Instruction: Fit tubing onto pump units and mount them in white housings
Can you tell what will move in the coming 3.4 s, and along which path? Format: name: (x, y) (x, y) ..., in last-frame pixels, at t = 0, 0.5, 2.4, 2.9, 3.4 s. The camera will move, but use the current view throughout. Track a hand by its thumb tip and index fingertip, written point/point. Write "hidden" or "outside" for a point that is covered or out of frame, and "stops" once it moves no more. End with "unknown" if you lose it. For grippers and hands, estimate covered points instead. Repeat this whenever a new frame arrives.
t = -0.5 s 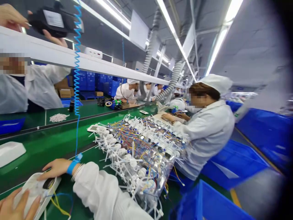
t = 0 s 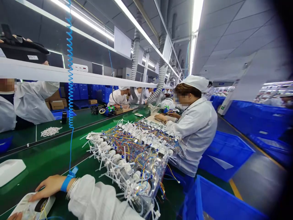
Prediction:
white housing with pump unit: (33, 208) (31, 216) hidden hidden (33, 114)
right hand: (28, 205)/(36, 197) (32, 199)/(38, 189) unknown

